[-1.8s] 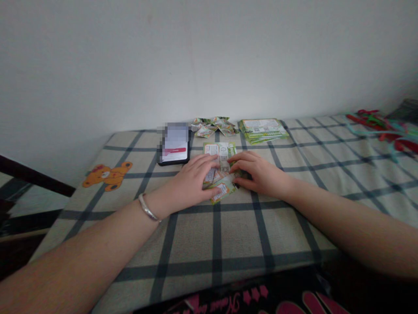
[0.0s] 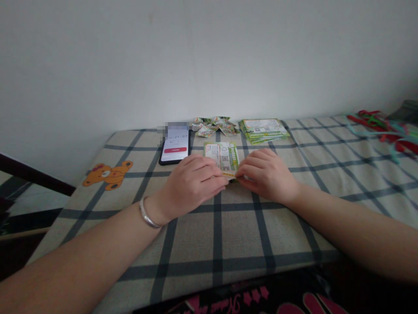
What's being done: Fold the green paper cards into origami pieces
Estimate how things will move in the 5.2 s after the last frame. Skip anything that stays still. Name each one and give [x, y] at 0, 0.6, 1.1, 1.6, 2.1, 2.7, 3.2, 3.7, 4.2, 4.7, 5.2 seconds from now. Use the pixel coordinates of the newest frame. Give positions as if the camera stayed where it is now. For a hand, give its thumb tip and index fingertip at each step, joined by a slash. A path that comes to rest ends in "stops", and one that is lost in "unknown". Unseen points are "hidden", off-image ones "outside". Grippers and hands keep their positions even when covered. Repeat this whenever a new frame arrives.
left hand: [223, 185]/[227, 181] [214, 179]/[214, 177] [214, 178]/[218, 179] [218, 182]/[221, 184] [217, 185]/[225, 187] [218, 191]/[221, 184] [223, 187]/[217, 185] [225, 181]/[217, 181] [223, 181]/[219, 182] [220, 181]/[211, 185] [220, 181]/[218, 179]
right hand: [237, 178]/[238, 177] [241, 178]/[233, 175] [238, 180]/[233, 180] [235, 192]/[232, 189] [234, 189]/[234, 187] [242, 180]/[240, 182] [237, 182]/[236, 184] [237, 178]/[234, 180] [232, 178]/[232, 180] stops

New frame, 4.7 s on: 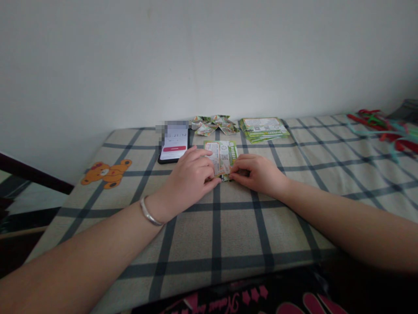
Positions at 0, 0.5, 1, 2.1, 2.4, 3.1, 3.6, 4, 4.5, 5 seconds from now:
left hand: [220, 179]/[210, 183] [219, 179]/[217, 178] [220, 177]/[214, 181] [219, 176]/[221, 173] [220, 177]/[224, 176] [218, 182]/[226, 179] [217, 182]/[225, 180] [216, 180]/[225, 180] [221, 188]/[232, 181] [221, 192]/[232, 179]
right hand: [231, 175]/[233, 178] [233, 176]/[233, 177] [230, 176]/[230, 178] [232, 175]/[230, 176] [233, 175]/[230, 174] [233, 174]/[231, 174] [235, 173]/[232, 175] [239, 171]/[234, 173] [239, 173]/[234, 171] [244, 178]/[236, 180]

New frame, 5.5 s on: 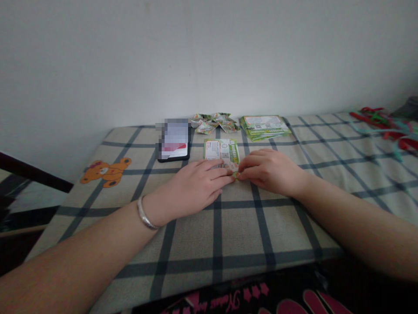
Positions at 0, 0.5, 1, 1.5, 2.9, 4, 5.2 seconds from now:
folded green and white paper card: [231, 169] [232, 169] [232, 171] [231, 171] [226, 172] [230, 178] [227, 175]
left hand: [222, 190]/[233, 179] [220, 190]/[232, 180] [214, 185]/[222, 185] [211, 186]/[218, 188] [209, 175]/[221, 171] [220, 184]/[229, 178] [224, 187]/[224, 180]
right hand: [245, 176]/[240, 180] [255, 172]/[244, 178] [257, 172]/[248, 176] [262, 171]/[253, 176] [245, 175]/[240, 174] [243, 181]/[245, 179] [240, 173]/[243, 175]

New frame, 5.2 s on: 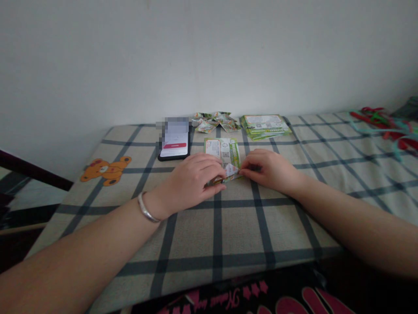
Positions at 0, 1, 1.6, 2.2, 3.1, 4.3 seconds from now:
folded green and white paper card: [227, 174] [223, 164] [223, 169] [224, 167] [223, 158] [226, 164]
left hand: [225, 186]/[224, 178] [217, 170]/[219, 153] [220, 176]/[223, 151] [219, 173]/[225, 158] [216, 168]/[217, 150] [217, 169]/[222, 163]
right hand: [240, 172]/[243, 174] [239, 171]/[239, 168] [242, 169]/[242, 170] [239, 170]/[237, 156] [240, 160]/[240, 161] [238, 167]/[237, 168]

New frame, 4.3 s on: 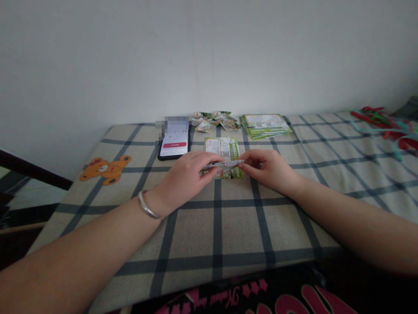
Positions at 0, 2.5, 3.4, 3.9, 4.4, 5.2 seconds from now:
folded green and white paper card: [227, 163] [226, 177] [226, 174] [226, 177] [225, 174] [227, 173]
left hand: [217, 168]/[222, 162] [219, 191]/[215, 191] [219, 187]/[215, 187] [223, 186]/[221, 176] [221, 182]/[228, 159] [221, 173]/[219, 173]
right hand: [238, 166]/[237, 167] [243, 183]/[242, 185] [241, 177]/[241, 177] [239, 180]/[242, 176] [237, 180]/[235, 170] [240, 174]/[235, 174]

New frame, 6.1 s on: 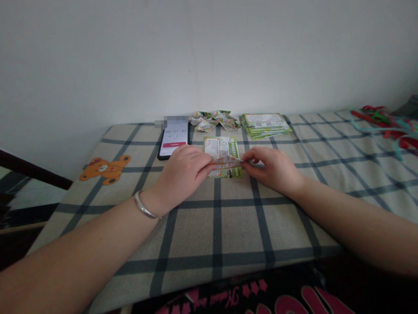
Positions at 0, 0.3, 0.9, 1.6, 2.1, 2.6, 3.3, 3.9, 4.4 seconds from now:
folded green and white paper card: [225, 163] [223, 171] [227, 170] [228, 175] [228, 178] [226, 182] [229, 174] stops
left hand: [215, 165]/[209, 167] [203, 162]/[215, 164] [223, 185]/[224, 177] [219, 180]/[219, 180] [218, 179]/[221, 180] [219, 178]/[224, 178] [224, 186]/[221, 181] [223, 178]/[215, 179] [224, 175]/[217, 177]
right hand: [245, 164]/[243, 163] [247, 167]/[241, 170] [241, 176]/[235, 174] [245, 173]/[231, 166] [242, 173]/[234, 165] [241, 179]/[238, 179] [240, 181]/[247, 181] [239, 174]/[241, 176] [238, 172]/[241, 173]

